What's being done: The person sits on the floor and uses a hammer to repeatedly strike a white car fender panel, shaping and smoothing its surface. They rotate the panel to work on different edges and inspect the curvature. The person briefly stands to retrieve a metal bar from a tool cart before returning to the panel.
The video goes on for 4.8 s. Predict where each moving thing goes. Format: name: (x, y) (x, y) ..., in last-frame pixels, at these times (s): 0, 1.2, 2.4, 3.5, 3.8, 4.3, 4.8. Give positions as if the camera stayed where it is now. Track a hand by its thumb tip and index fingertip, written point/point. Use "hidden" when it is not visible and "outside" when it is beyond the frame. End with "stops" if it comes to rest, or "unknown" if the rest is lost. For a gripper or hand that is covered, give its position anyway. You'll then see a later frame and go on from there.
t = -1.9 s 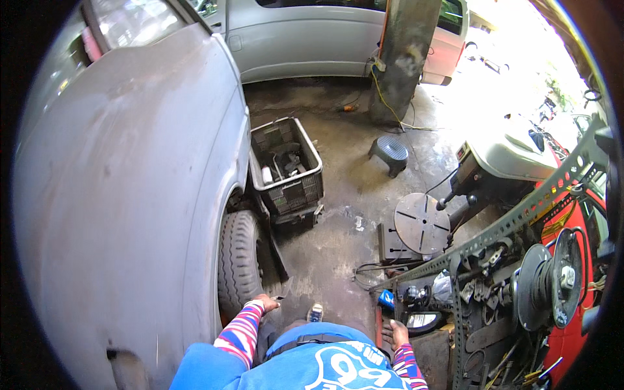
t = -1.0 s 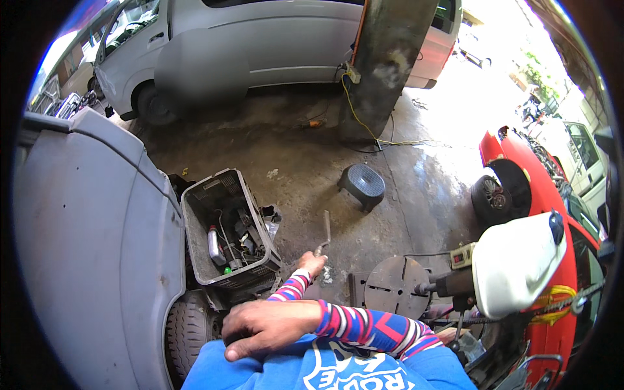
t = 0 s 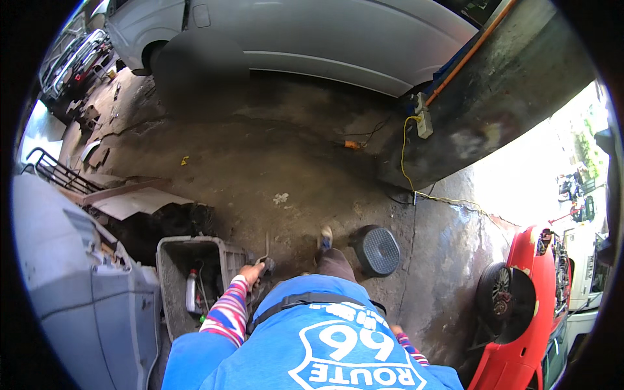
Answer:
bent metal file with wrapped handle: (266, 254) (189, 189) (113, 161) (65, 166) (56, 163) (52, 171) (48, 179)
left hand: (264, 264)/(259, 277) (196, 200)/(198, 205) (112, 168)/(114, 173) (65, 163)/(68, 166) (56, 161)/(58, 166) (56, 180)/(57, 184) (49, 179)/(50, 184)
right hand: (381, 326)/(384, 326) (282, 126)/(289, 127) (133, 98)/(138, 98) (81, 122)/(83, 123) (83, 126)/(86, 126) (54, 135)/(55, 136) (71, 140)/(72, 142)

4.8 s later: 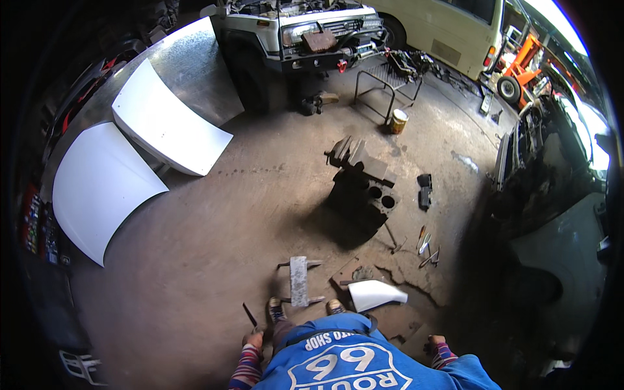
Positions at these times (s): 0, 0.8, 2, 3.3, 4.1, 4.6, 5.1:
bent metal file with wrapped handle: (253, 321) (264, 276) (370, 258) (362, 268) stops
long flat steel bar with flared tip: (353, 283) (353, 283) (353, 283) (353, 283) (353, 283) (379, 284) (371, 270)
white car fender panel: (373, 294) (373, 294) (373, 294) (375, 299) (385, 299) (390, 310) (391, 309)
left hand: (264, 333)/(259, 337) (258, 291)/(253, 290) (363, 262)/(358, 258) (359, 285)/(353, 289) (365, 295)/(361, 304) (349, 289)/(350, 281) (347, 272)/(347, 266)
right hand: (427, 333)/(424, 337) (362, 355)/(361, 357) (365, 303)/(360, 303) (407, 327)/(406, 321) (394, 313)/(390, 310) (401, 326)/(399, 323) (399, 324)/(398, 322)

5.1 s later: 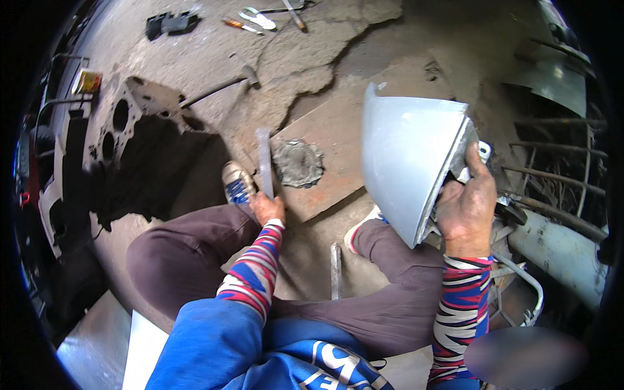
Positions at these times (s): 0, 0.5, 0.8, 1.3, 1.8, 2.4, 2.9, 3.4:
bent metal file with wrapped handle: (262, 184) (262, 184) (279, 194) (182, 368) outside outside outside (382, 368)
long flat steel bar with flared tip: (265, 168) (264, 158) (258, 133) (64, 278) (112, 346) outside outside (271, 377)
white car fender panel: (411, 156) (434, 144) (436, 190) outside outside outside stops
left hand: (279, 196)/(265, 194) (265, 189)/(256, 183) (274, 179)/(267, 172) (186, 366)/(167, 345) outside/(212, 386) outside outside outside/(277, 373)
right hand: (473, 142)/(454, 137) (501, 151)/(476, 136) (485, 169)/(466, 152) (396, 371)/(398, 351) (383, 357)/(375, 336) outside/(422, 383) outside (396, 352)/(397, 321)

